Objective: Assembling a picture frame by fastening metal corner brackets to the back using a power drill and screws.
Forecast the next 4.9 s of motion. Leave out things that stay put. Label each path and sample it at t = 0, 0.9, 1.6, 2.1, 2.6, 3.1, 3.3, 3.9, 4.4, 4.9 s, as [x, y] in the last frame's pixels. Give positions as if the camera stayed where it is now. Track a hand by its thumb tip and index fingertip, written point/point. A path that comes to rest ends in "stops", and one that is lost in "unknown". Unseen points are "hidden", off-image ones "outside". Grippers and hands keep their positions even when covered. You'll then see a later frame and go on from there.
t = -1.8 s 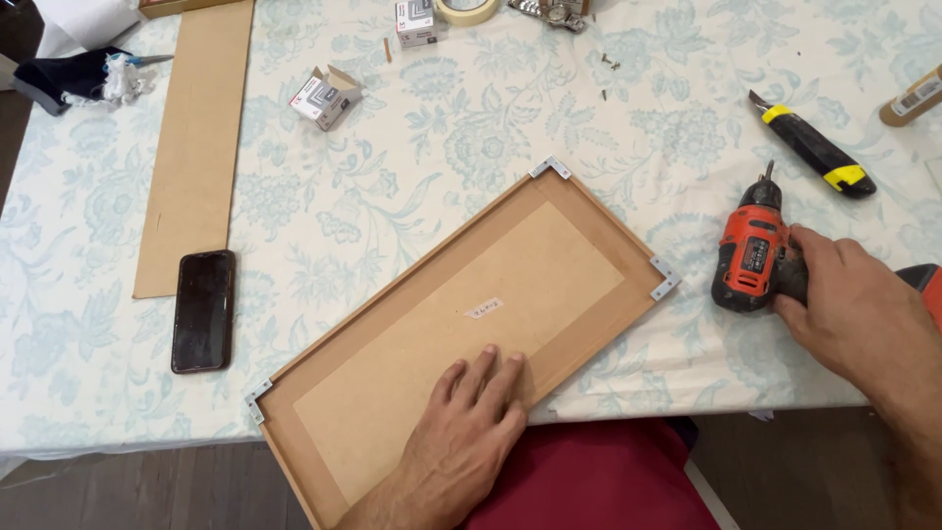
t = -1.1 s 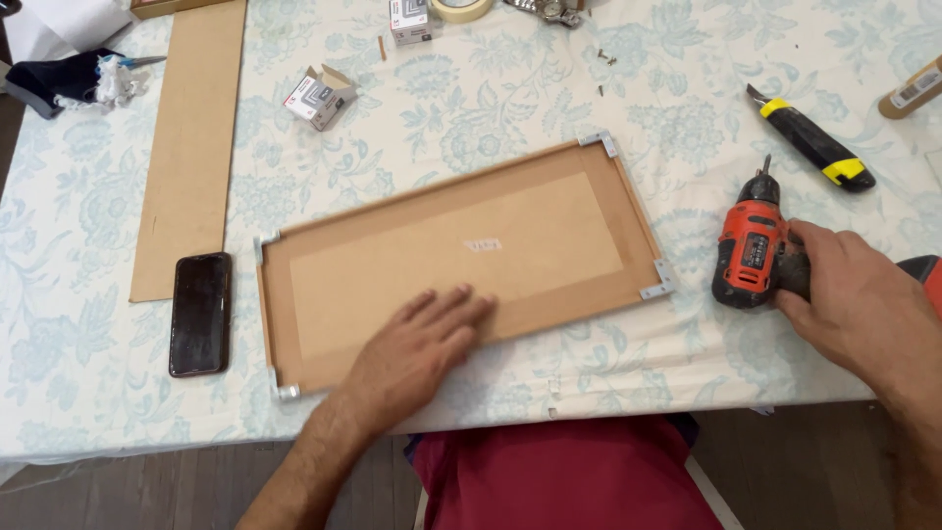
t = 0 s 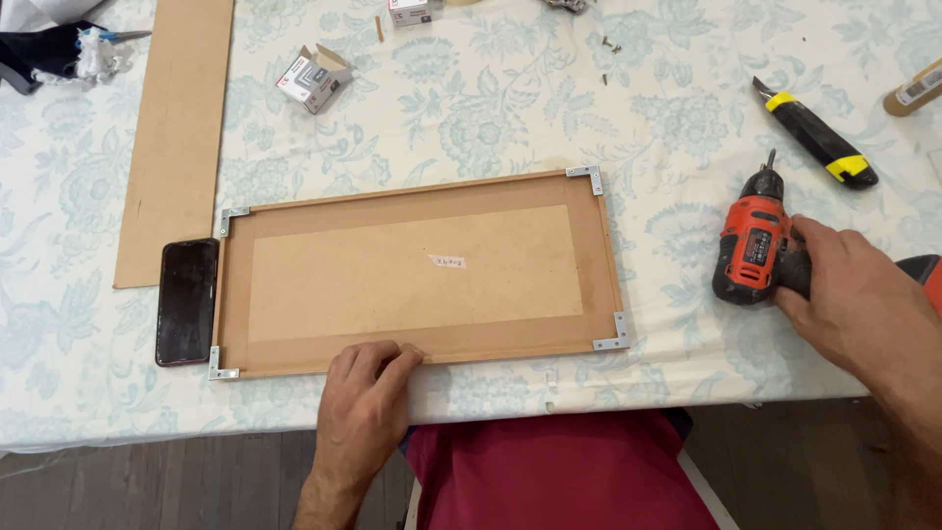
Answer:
small metal screw: [606, 41] [606, 41] [606, 41] [641, 113] [684, 200] stops
left hand: [388, 369]/[417, 355] [400, 368]/[413, 357] [388, 369]/[393, 359] [536, 363]/[539, 351] [587, 354]/[573, 345] [593, 353]/[578, 345] stops
right hand: [784, 293]/[792, 228] [654, 79]/[660, 48] [633, 70]/[631, 76] unknown

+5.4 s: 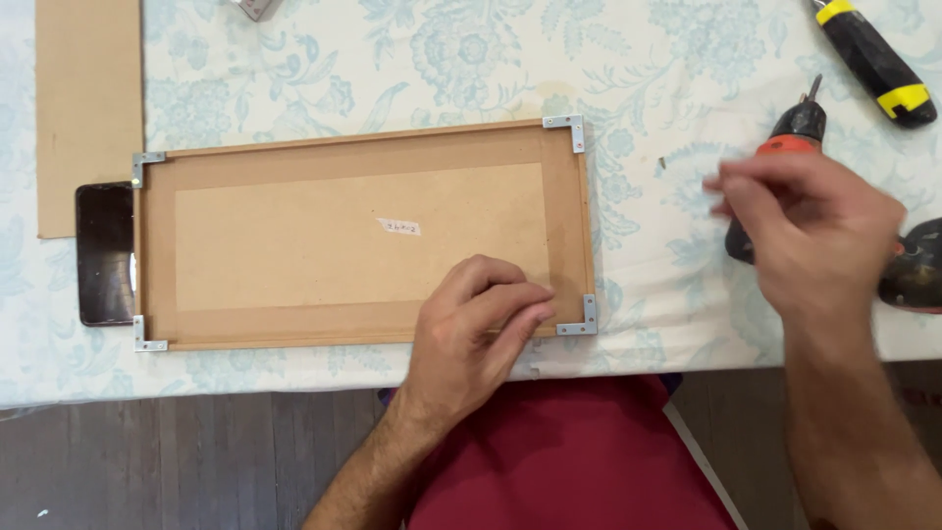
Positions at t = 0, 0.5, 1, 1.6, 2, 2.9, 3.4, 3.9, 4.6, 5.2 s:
orange and black cordless drill: [782, 177] [782, 177] [782, 177] [804, 197] [877, 220] [763, 326] [748, 367] [708, 359] [652, 319] [648, 318]
small metal screw: [653, 248] [602, 367] [566, 340] [530, 314] [549, 319] [544, 323] [560, 334] hidden hidden hidden
left hand: [549, 306]/[549, 289] [597, 375]/[605, 370] [543, 343]/[537, 339] [522, 315]/[525, 313] [545, 321]/[527, 285] [551, 325]/[541, 296] [554, 333]/[558, 316] [568, 341]/[577, 330] [547, 339]/[584, 317] [548, 337]/[585, 315]
right hand: [726, 176]/[724, 171] [614, 370]/[604, 361] [739, 281]/[766, 234] [811, 244]/[854, 186] [795, 315]/[823, 317] [704, 347]/[725, 301] [722, 339]/[735, 353] [739, 327]/[733, 318] [679, 339]/[711, 285] [675, 344]/[703, 288]

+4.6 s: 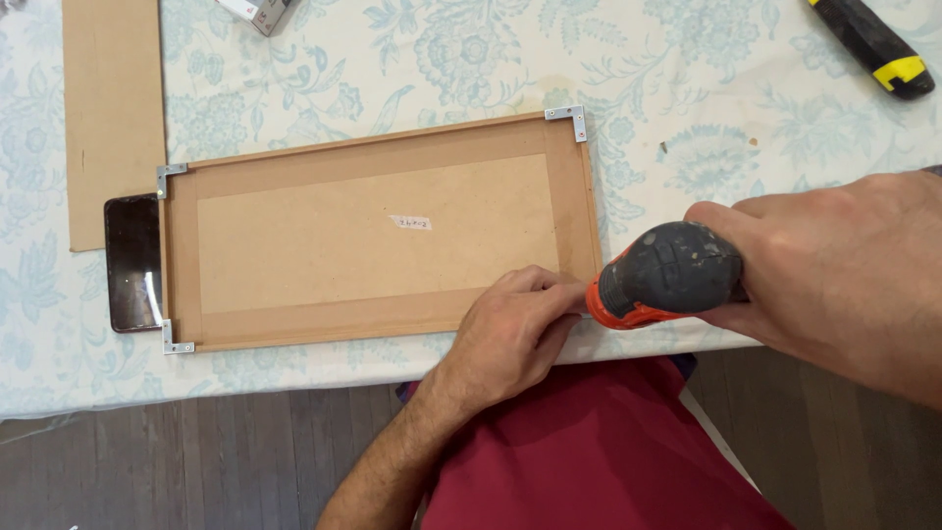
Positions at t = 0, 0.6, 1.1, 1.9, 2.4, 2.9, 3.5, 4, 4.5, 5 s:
orange and black cordless drill: [665, 275] [662, 276] [659, 277] [657, 276] [657, 281] [657, 281] [659, 282] [661, 285] [658, 288] [653, 290]
left hand: [562, 317]/[598, 292] [564, 314]/[599, 290] [566, 313]/[598, 291] [562, 313]/[596, 289] [566, 314]/[596, 291] [556, 314]/[564, 319] [550, 315]/[577, 313] [552, 313]/[574, 316] [550, 312]/[572, 315] [554, 314]/[567, 320]
right hand: [693, 307]/[722, 252] [690, 313]/[715, 257] [679, 307]/[723, 258] [676, 309]/[721, 262] [687, 314]/[727, 264] [696, 316]/[734, 267] [694, 317]/[736, 273] [694, 320]/[744, 279] [687, 319]/[739, 279] [682, 319]/[738, 284]

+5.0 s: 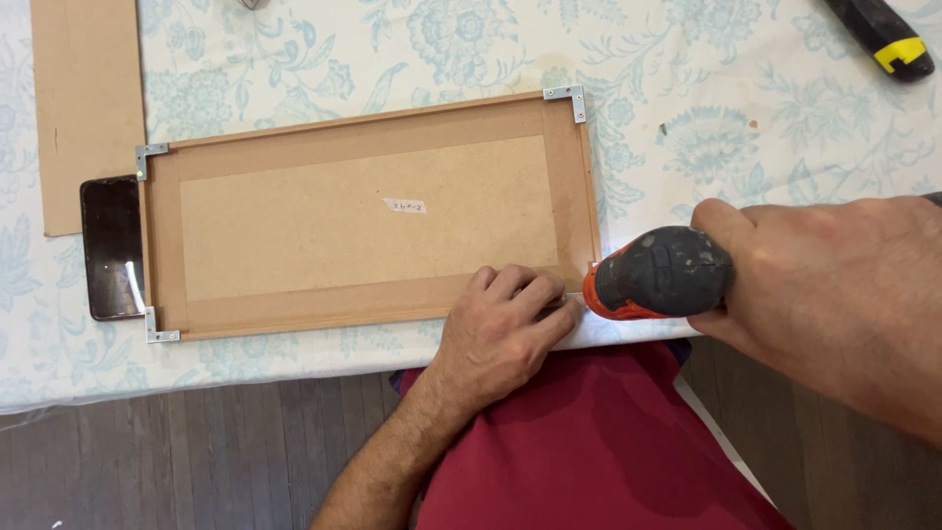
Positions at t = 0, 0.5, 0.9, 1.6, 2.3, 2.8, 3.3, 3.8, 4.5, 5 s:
orange and black cordless drill: [658, 274] [657, 271] [656, 268] [657, 270] [657, 272] [665, 275] [918, 131] [895, 176] [901, 183] [903, 185]
left hand: [556, 299]/[570, 305] [558, 299]/[567, 307] [561, 300]/[568, 307] [589, 301]/[576, 290] stops
right hand: [687, 304]/[744, 267] [692, 304]/[741, 263] [693, 306]/[737, 262] [695, 311]/[741, 263] [694, 307]/[742, 262] [692, 302]/[742, 268] [916, 207]/[886, 223] [848, 200]/[841, 219] [870, 214]/[845, 230] [863, 212]/[850, 225]

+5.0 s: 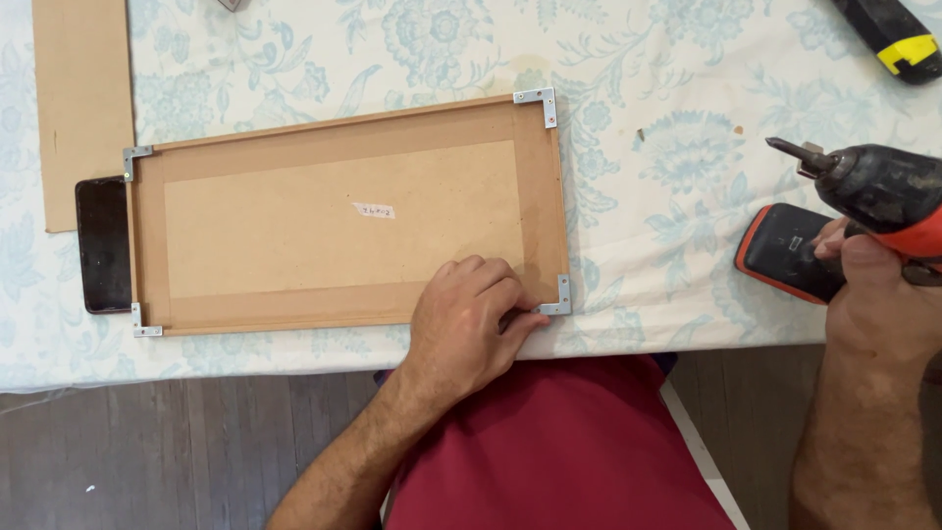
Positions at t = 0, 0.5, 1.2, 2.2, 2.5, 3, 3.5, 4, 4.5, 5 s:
orange and black cordless drill: [895, 203] [895, 201] [930, 226] outside outside outside outside [809, 222] [625, 262] [600, 270]
small metal screw: [640, 135] [640, 135] hidden [775, 142] [776, 148] [774, 145] [765, 150] [578, 239] hidden hidden
left hand: [546, 312]/[519, 311] [544, 314]/[518, 311] [643, 115]/[640, 138] [761, 134]/[779, 132] [764, 137]/[782, 132] [761, 147]/[776, 132] [750, 147]/[768, 137] [577, 243]/[576, 244] [513, 318]/[536, 311] [516, 318]/[537, 306]
right hand: [849, 230]/[839, 243] [861, 235]/[841, 247] [862, 230]/[852, 237] [867, 210]/[861, 232] [860, 212]/[864, 225] [856, 213]/[863, 207] [841, 222]/[861, 200] [760, 260]/[769, 229] [620, 311]/[647, 243] [601, 317]/[656, 248]

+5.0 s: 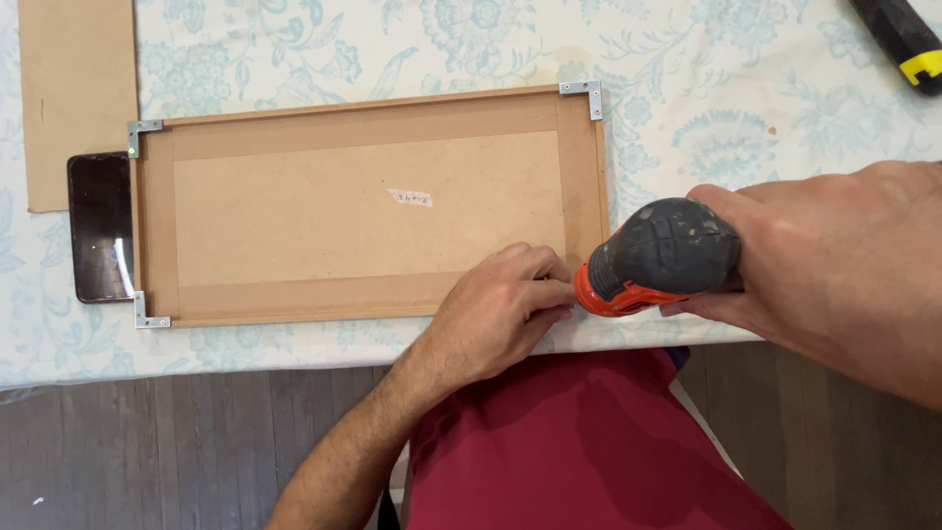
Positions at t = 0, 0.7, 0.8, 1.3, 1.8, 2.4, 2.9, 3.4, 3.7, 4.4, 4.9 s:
left hand: [569, 307]/[591, 296] [568, 304]/[589, 294] [567, 303]/[588, 295] [569, 305]/[589, 294] [578, 304]/[576, 294] [574, 305]/[570, 298] [564, 304]/[566, 297] [584, 305]/[581, 265] [584, 295]/[577, 254] stops
right hand: [663, 305]/[720, 238] [658, 306]/[708, 241] [661, 304]/[706, 239] [661, 304]/[710, 246] [655, 311]/[741, 262] [687, 308]/[733, 250] [687, 304]/[744, 265] [687, 310]/[739, 268] [685, 314]/[739, 272] stops

